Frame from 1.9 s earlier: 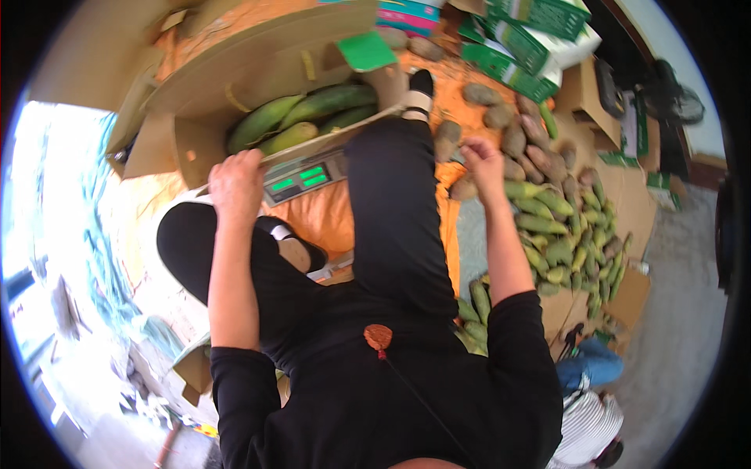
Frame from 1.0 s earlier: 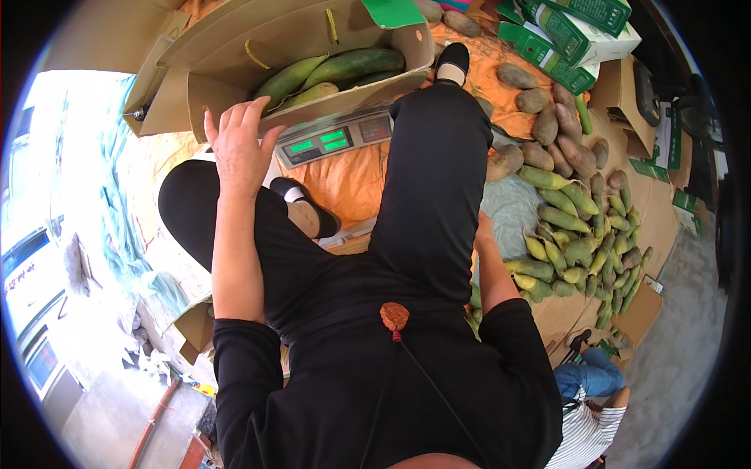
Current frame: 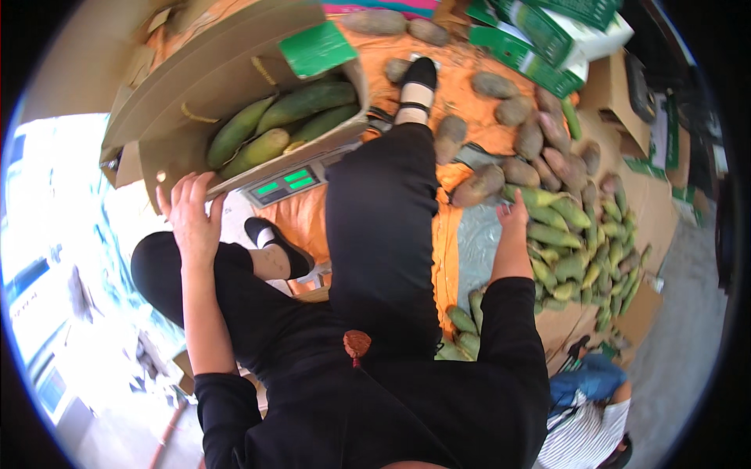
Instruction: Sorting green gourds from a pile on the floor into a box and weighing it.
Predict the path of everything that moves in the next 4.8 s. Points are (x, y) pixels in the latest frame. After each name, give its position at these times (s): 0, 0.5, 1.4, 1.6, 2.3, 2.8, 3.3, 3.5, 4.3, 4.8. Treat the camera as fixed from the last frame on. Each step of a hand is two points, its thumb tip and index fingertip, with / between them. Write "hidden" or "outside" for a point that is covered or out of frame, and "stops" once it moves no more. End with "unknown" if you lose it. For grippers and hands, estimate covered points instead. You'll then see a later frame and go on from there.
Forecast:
yellow-green gourd: (535, 196) (528, 195) (330, 22) (283, 132) stops
long green gourd: hidden (480, 313) (480, 313) (480, 313) (480, 313) (480, 313) (480, 313) (480, 313) (480, 313) (474, 296)
left hand: (220, 194)/(210, 174) (221, 193)/(212, 179) (225, 188)/(217, 177) (226, 188)/(219, 178) (227, 190)/(212, 171) (225, 192)/(209, 174) (211, 194)/(198, 178) (210, 195)/(197, 178) (207, 193)/(187, 169) (208, 202)/(187, 177)
right hand: (517, 188)/(513, 199) (524, 192)/(515, 199) (371, 104)/(368, 37) (375, 87)/(379, 40) (448, 251)/(445, 247) (438, 257)/(438, 251) (414, 283)/(418, 273) (404, 303)/(408, 296) (472, 307)/(482, 302) (464, 303)/(483, 287)

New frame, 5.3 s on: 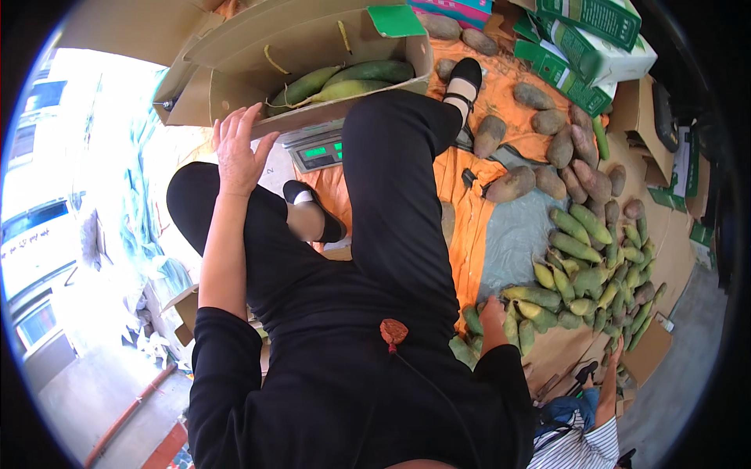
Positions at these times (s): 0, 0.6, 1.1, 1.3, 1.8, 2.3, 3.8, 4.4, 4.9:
green cardboard box with yellow handles: (311, 68) (311, 68) (311, 68) (311, 68) (311, 68) (304, 64) (307, 67) (208, 81) (131, 215)
long green gourd: (485, 307) (522, 240) (456, 7) (322, 73) stops
left hand: (275, 132)/(260, 104) (274, 124)/(258, 104) (261, 122)/(245, 105) (256, 123)/(240, 106) (237, 117)/(222, 102) (217, 93)/(216, 91) (245, 94)/(243, 96) (160, 110)/(165, 120) (142, 228)/(146, 235)
right hand: (483, 312)/(489, 304) (527, 248)/(544, 234) (487, 20)/outside (362, 23)/outside (434, 15)/(442, 6) (441, 33)/(447, 30) (433, 15)/(427, 25) outside (183, 139)/(196, 128)

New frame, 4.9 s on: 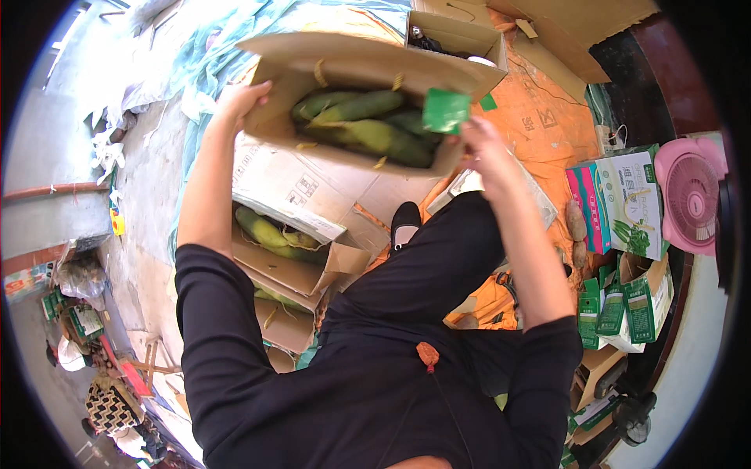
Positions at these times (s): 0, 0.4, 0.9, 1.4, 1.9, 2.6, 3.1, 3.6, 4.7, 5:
green cardboard box with yellow handles: (358, 108) (297, 185) (339, 196) stops
green cardboard box with yellow handles: (645, 293) (645, 293) (645, 293) (645, 293) (645, 293) (651, 295) (648, 312) (631, 341) (604, 223) (590, 207)
left hand: (270, 82)/(265, 93) (230, 151)/(231, 153) (204, 129)/(199, 123) (408, 77)/(413, 61) (531, 235)/(539, 225) (524, 229)/(530, 217) (524, 227)/(533, 217) (523, 220)/(530, 212) (521, 247)/(518, 235) (515, 248)/(514, 239)
right hand: (460, 125)/(460, 120) (345, 205)/(354, 190) (357, 172)/(354, 162) (534, 157)/(532, 148) (590, 295)/(592, 293) (624, 283)/(631, 272) (638, 333)/(637, 336) (648, 399)/(654, 392) (617, 224)/(616, 215) (573, 226)/(579, 213)

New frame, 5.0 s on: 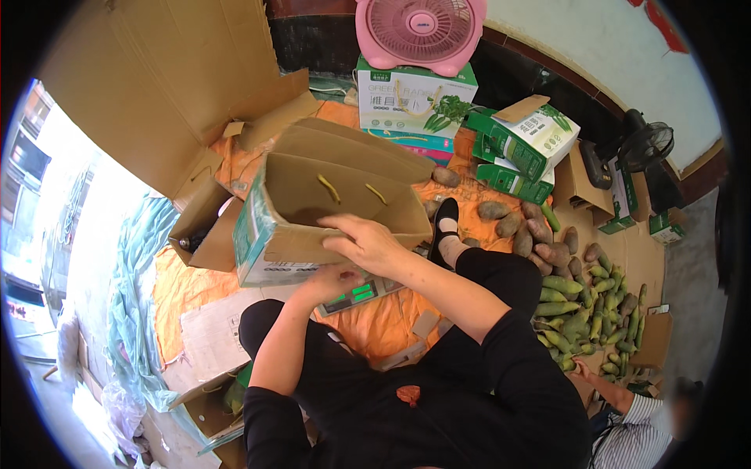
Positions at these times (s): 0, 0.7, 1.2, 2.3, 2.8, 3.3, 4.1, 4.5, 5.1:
green cardboard box with yellow handles: (329, 211) (351, 224) (343, 225) stops
long green gourd: hidden hidden hidden (463, 398) (463, 398) (487, 373) (531, 312) (477, 206) hidden
left hand: (360, 283)/(358, 275) (353, 299)/(357, 289) (334, 275)/(331, 256) (307, 277)/(308, 260) (315, 271)/(310, 259) (318, 275)/(312, 264) (329, 278)/(324, 270) (329, 277)/(326, 270) (322, 275)/(326, 268)
right hand: (335, 240)/(329, 226) (365, 253)/(365, 254) (377, 252)/(371, 242) (480, 393)/(480, 389) (458, 404)/(470, 390) (451, 395)/(459, 391) (538, 321)/(551, 306) (514, 217)/(524, 184) (372, 231)/(375, 219)

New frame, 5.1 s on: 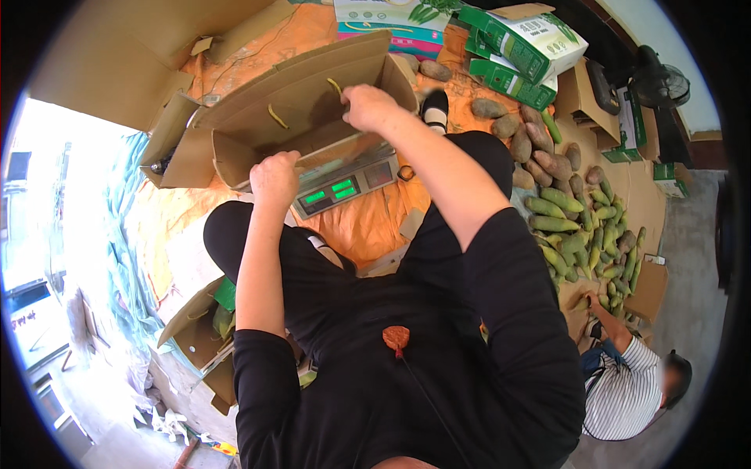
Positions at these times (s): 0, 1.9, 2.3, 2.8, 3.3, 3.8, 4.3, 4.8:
brown oblong gourd: hidden (438, 232) (473, 184) (344, 97) (334, 119) (325, 140) (317, 158) (317, 158)
right hand: (344, 116)/(349, 103) (436, 251)/(443, 249) (473, 205)/(473, 202) (371, 119)/(374, 100) (302, 150)/(286, 127) (477, 159)/(478, 153) (466, 179)/(472, 175) (451, 159)/(472, 157)

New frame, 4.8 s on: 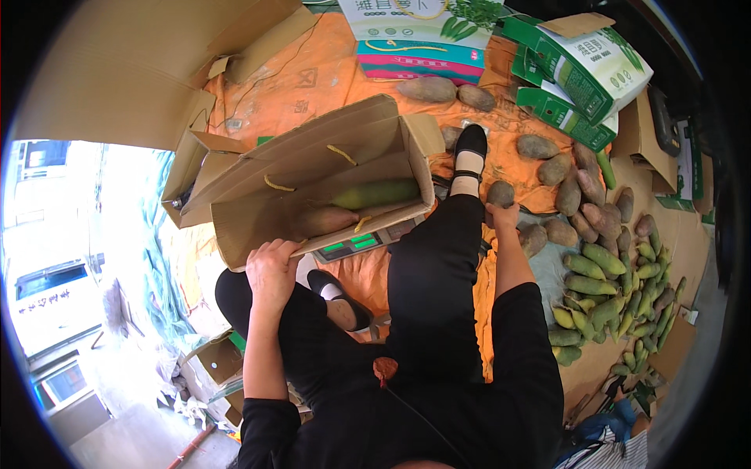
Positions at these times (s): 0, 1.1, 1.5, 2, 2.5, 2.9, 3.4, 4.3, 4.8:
grey-brown oblong gourd: (501, 196) (331, 185) (291, 204) (306, 198) stops
green gourd with long root: hidden hidden hidden hidden hidden (478, 386) (492, 394) (549, 245) (323, 174)
left hand: (298, 255)/(296, 249) (304, 250)/(301, 248) (299, 251)/(302, 245) (298, 248)/(296, 240) (292, 241)/(287, 232) (288, 236)/(282, 226) (289, 239)/(285, 227) (298, 246)/(297, 238) (301, 246)/(298, 238)
right hand: (489, 205)/(513, 201) (353, 210)/(336, 157) (300, 213)/(286, 177) (514, 220)/(520, 205) (467, 377)/(471, 372) (474, 390)/(478, 386) (478, 391)/(482, 379) (531, 264)/(552, 234) (349, 195)/(326, 156)

